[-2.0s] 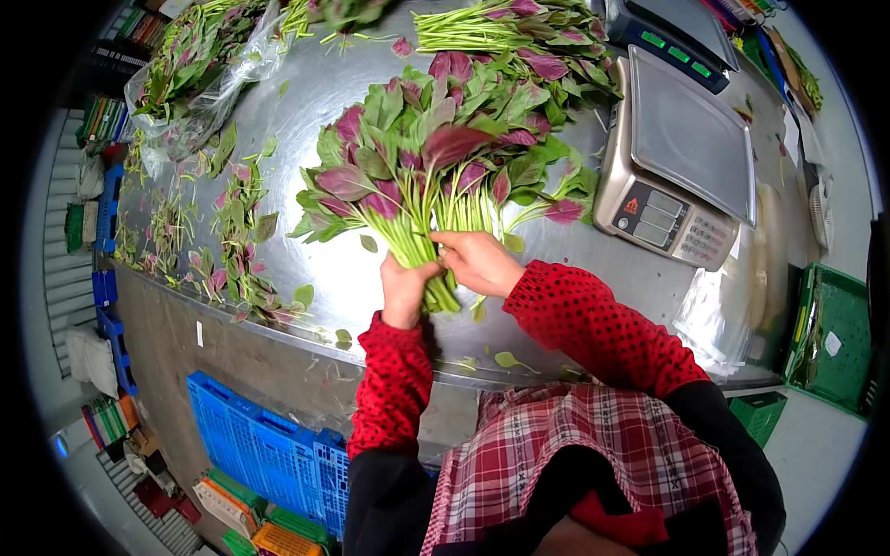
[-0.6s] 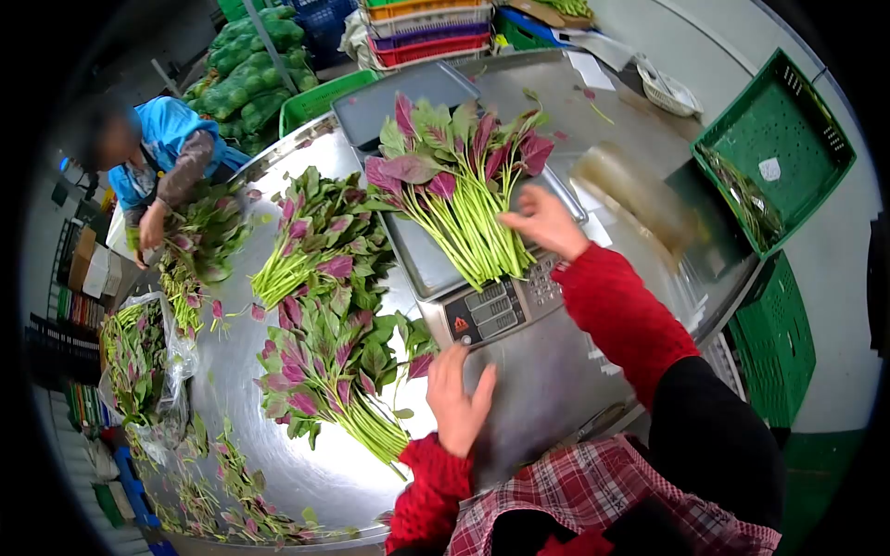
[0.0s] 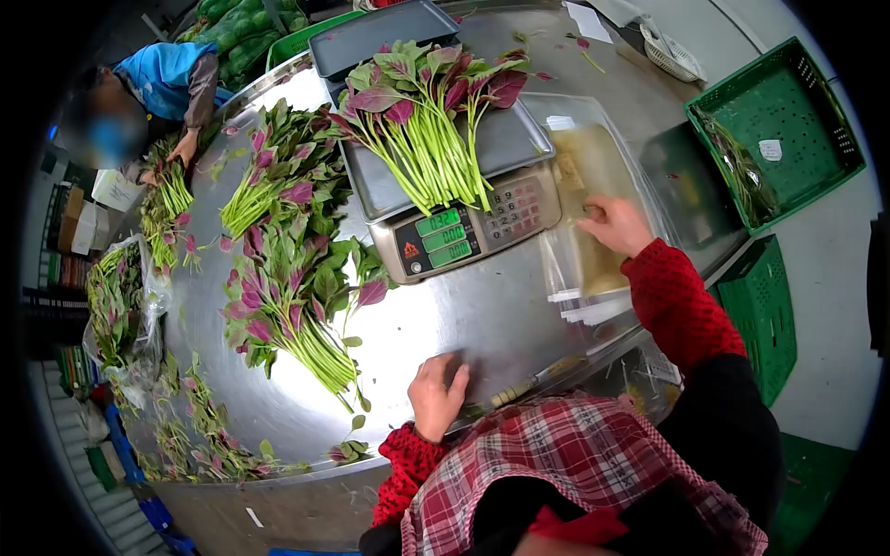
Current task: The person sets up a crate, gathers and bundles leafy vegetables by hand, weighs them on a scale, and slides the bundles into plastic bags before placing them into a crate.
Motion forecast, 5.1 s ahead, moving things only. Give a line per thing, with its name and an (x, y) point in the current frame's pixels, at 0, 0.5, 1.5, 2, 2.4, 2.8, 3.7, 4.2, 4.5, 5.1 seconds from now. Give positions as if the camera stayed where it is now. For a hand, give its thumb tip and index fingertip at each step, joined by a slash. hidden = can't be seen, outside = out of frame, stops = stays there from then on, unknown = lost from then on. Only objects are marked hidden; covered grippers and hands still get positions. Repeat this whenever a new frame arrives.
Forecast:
bunch of red-green amaranth: (428, 122) (428, 122) (428, 122) (428, 122) (428, 122) (428, 122) (435, 120) (608, 196) (616, 215) (619, 232)
amaranth sprig: (359, 285) (359, 285) (390, 306) (398, 304) (394, 39) (422, 100) hidden hidden hidden hidden
left hand: (463, 368)/(450, 358) (461, 361)/(452, 355) (398, 325)/(399, 334) (435, 358)/(438, 371) (412, 374)/(412, 385) (425, 398)/(422, 395) (431, 129)/(429, 144) (597, 161)/(594, 149) (572, 213)/(582, 192) (606, 220)/(587, 187)
right hand: (586, 220)/(589, 205) (503, 162)/(506, 173) (424, 362)/(429, 364) (458, 349)/(462, 351) (428, 112)/(438, 120) (514, 188)/(516, 181) (434, 142)/(444, 145) (597, 162)/(592, 141) (628, 198)/(617, 178) (593, 168)/(589, 158)

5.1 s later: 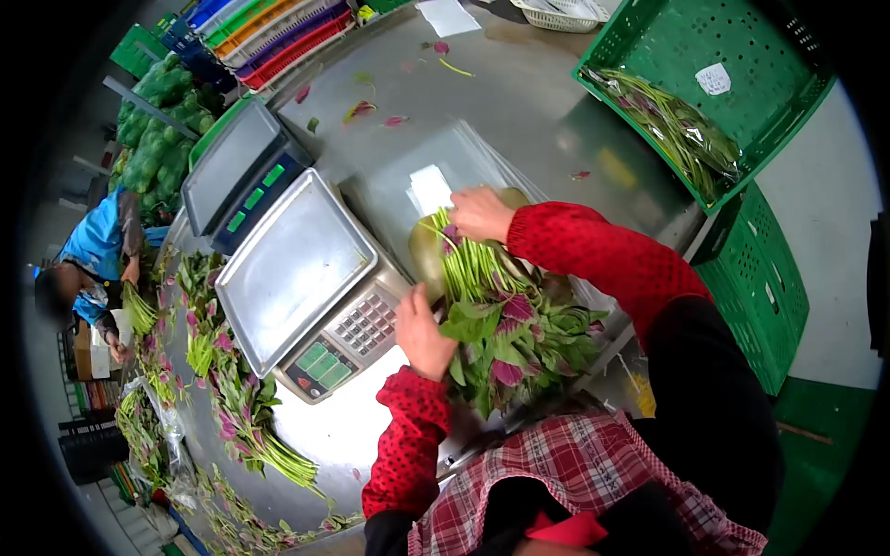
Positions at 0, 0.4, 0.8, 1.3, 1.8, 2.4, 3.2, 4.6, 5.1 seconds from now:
bunch of red-green amaranth: (494, 309) (494, 309) (504, 302) (594, 348) (608, 367) (607, 376) (597, 395) (519, 398) (518, 407)
yellowish translucent wrapping sheet: (480, 264) (480, 264) (498, 267) (578, 326) (588, 355) (593, 354) (572, 361) (517, 327) (500, 319)
clear plastic bag: hidden hidden hidden (494, 319) (500, 326) (479, 307) (483, 308) (511, 320) (503, 369)
left hand: (460, 309)/(423, 284) (427, 313)/(440, 318) (497, 316)/(470, 302) (504, 338)/(488, 304) (406, 170)/(376, 142) (509, 325)/(510, 316) (516, 313)/(516, 308) (479, 376)/(472, 365) (476, 447)/(501, 425)
right hand: (458, 225)/(452, 212) (533, 229)/(540, 239) (516, 276)/(529, 264) (597, 380)/(612, 310) (606, 416)/(636, 359) (606, 417)/(641, 362) (597, 432)/(623, 373) (562, 360)/(566, 332) (563, 437)/(566, 421)

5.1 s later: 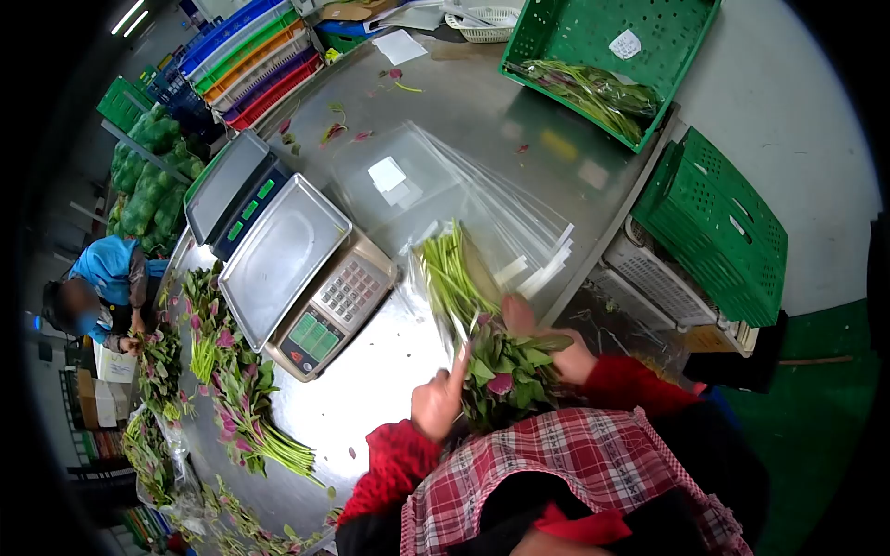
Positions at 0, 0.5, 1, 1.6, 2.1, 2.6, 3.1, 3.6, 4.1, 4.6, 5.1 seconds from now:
bunch of red-green amaranth: (480, 327) (415, 209) (440, 255) (476, 230) (478, 242) (484, 243) (487, 297) (496, 324) (494, 334) (486, 323) (487, 324)
yellowish translucent wrapping sheet: (470, 285) (418, 205) (452, 231) (504, 163) (409, 24) (440, 104) stops
clear plastic bag: (459, 292) (418, 269) (452, 306) (489, 277) (484, 258) (489, 241) (502, 325) (513, 346) (510, 354) (500, 340) (500, 344)
white adhesive backing strip: hidden hidden (435, 257) (525, 273) (500, 199) (426, 219) (562, 410) (552, 423) (543, 436) (583, 410) (607, 377)
left hand: (450, 379)/(464, 341) (318, 298)/(234, 204) (359, 291)/(357, 249) (419, 296)/(417, 300) (399, 305)/(382, 294) (339, 189)/(345, 208) (501, 448)/(511, 434) (511, 452)/(516, 445) (503, 453)/(506, 443) (506, 439)/(501, 445) (482, 450)/(474, 439)
right hand: (534, 362)/(534, 345) (539, 180)/(544, 181) (447, 225)/(471, 204) (580, 248)/(607, 210) (634, 272)/(633, 213) (575, 153)/(560, 126) (616, 371)/(609, 363) (530, 454)/(529, 440) (532, 449)/(534, 438) (580, 444)/(575, 440) (610, 352)/(612, 342)

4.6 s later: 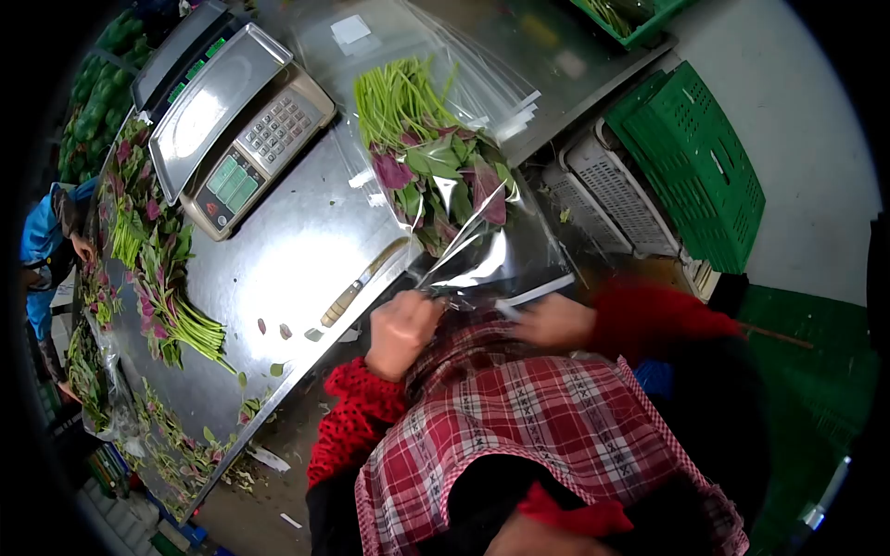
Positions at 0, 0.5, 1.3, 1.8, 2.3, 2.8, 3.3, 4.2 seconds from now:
bunch of red-green amaranth: (428, 156) (429, 154) (404, 169) (399, 171) (366, 34) outside outside outside
clear plastic bag: (442, 181) (442, 181) (408, 179) (401, 181) (367, 31) outside outside outside
white adhesive backing strip: (535, 292) (570, 249) hidden hidden hidden hidden hidden hidden
left hand: (438, 309)/(431, 314) (407, 321)/(396, 297) (351, 270)/(380, 284) (404, 319)/(339, 279) (203, 113)/(242, 131) unknown
right hand: (529, 335)/(523, 328) (577, 220)/(581, 206) (523, 229)/(521, 192) (496, 206)/(463, 183) (433, 31)/outside outside outside (297, 192)/(291, 177)

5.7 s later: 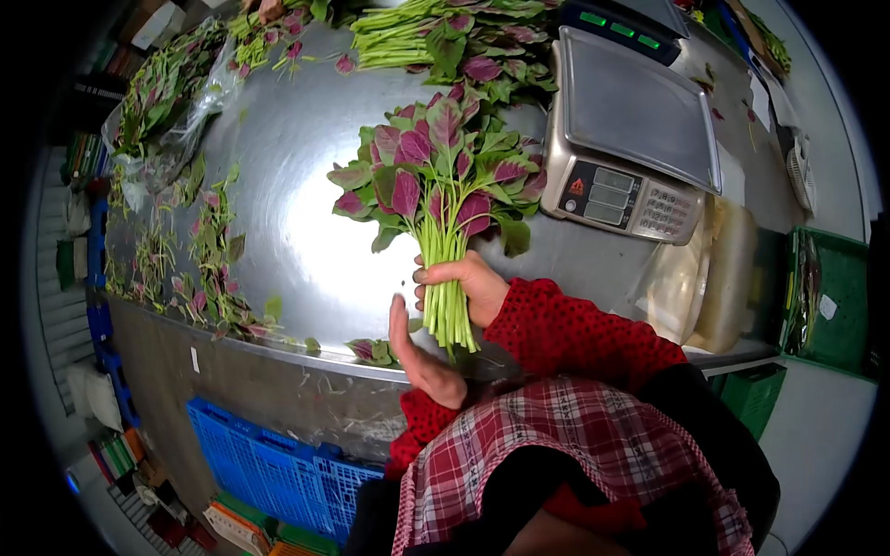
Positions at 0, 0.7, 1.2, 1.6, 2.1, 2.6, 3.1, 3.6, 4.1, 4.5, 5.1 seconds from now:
bunch of red-green amaranth: (442, 208) (443, 238) (473, 272) (685, 37) (656, 87) stops
large bunch of red-green amaranth: (452, 39) (452, 39) (452, 39) (452, 39) (462, 31) (465, 51) (385, 206) stops
amaranth stalk with purple leaves: hidden hidden hidden hidden hidden hidden hidden (381, 234) (370, 242) (364, 250) (342, 254)
left hand: (421, 352)/(396, 306) (408, 373)/(391, 312) (473, 385)/(470, 354) (454, 281)/(460, 266) (396, 11)/(385, 2) (402, 51)/(393, 66) (417, 296)/(388, 289) (393, 298)/(400, 303) (388, 305)/(392, 309) (373, 309)/(386, 300) (299, 339)/(318, 335)
right hand: (426, 270)/(417, 258) (422, 298)/(407, 277) (511, 355)/(502, 345) (688, 110)/(679, 95) (503, 180)/(504, 159) (410, 64)/(411, 76) (445, 281)/(461, 274) (431, 293)/(436, 287) (420, 297)/(413, 288) (389, 330)/(415, 329) (425, 300)/(437, 300)

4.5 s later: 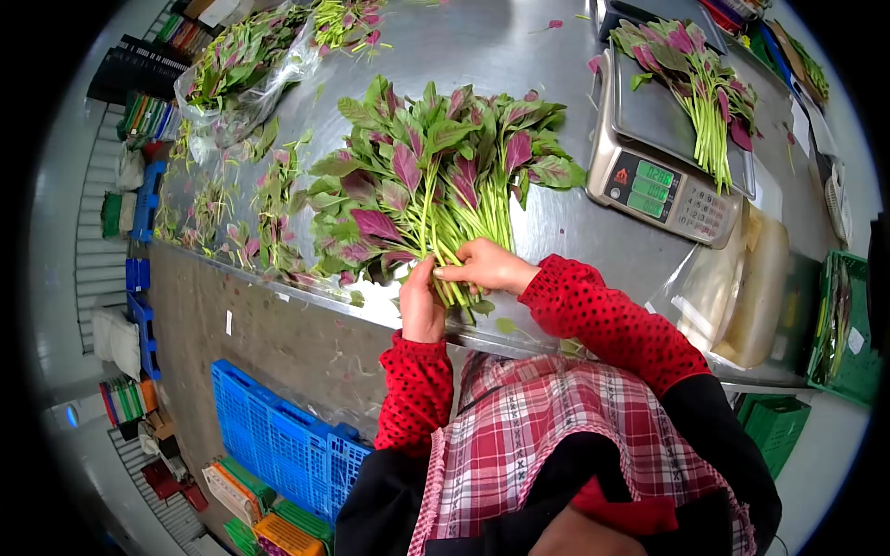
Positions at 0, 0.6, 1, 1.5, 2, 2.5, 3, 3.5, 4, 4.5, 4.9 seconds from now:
small handful of amaranth stalks: (410, 222) (416, 209) (443, 215) (476, 221) (721, 68) (712, 99) (712, 99) hidden hidden hidden hidden
amaranth stalk with purple leaves: (426, 202) (407, 196) (392, 202) (298, 234) (317, 225) (407, 186) (627, 148) (711, 52) (770, 21) (721, 83) hidden
thin amaranth stalk: hidden hidden hidden hidden (298, 247) (349, 202) (599, 140) (712, 81) (607, 74) (586, 99) hidden
left hand: (425, 257)/(438, 252) (351, 267)/(370, 267) (367, 264)/(388, 266) (323, 279)/(338, 270) (346, 271)/(365, 268) (459, 253)/(466, 244) (651, 226)/(644, 236) (740, 177)/(742, 175) (604, 147)/(602, 141) (655, 143)/(641, 138) (714, 109)/(708, 121)
right hand: (437, 274)/(461, 283) (475, 249)/(486, 254) (481, 249)/(480, 261) (579, 280)/(571, 293) (725, 126)/(734, 126) (726, 313)/(741, 310) (722, 318)/(728, 310) (750, 264)/(748, 253) (791, 114)/(791, 122) (740, 141)/(744, 164) (726, 118)/(726, 129)

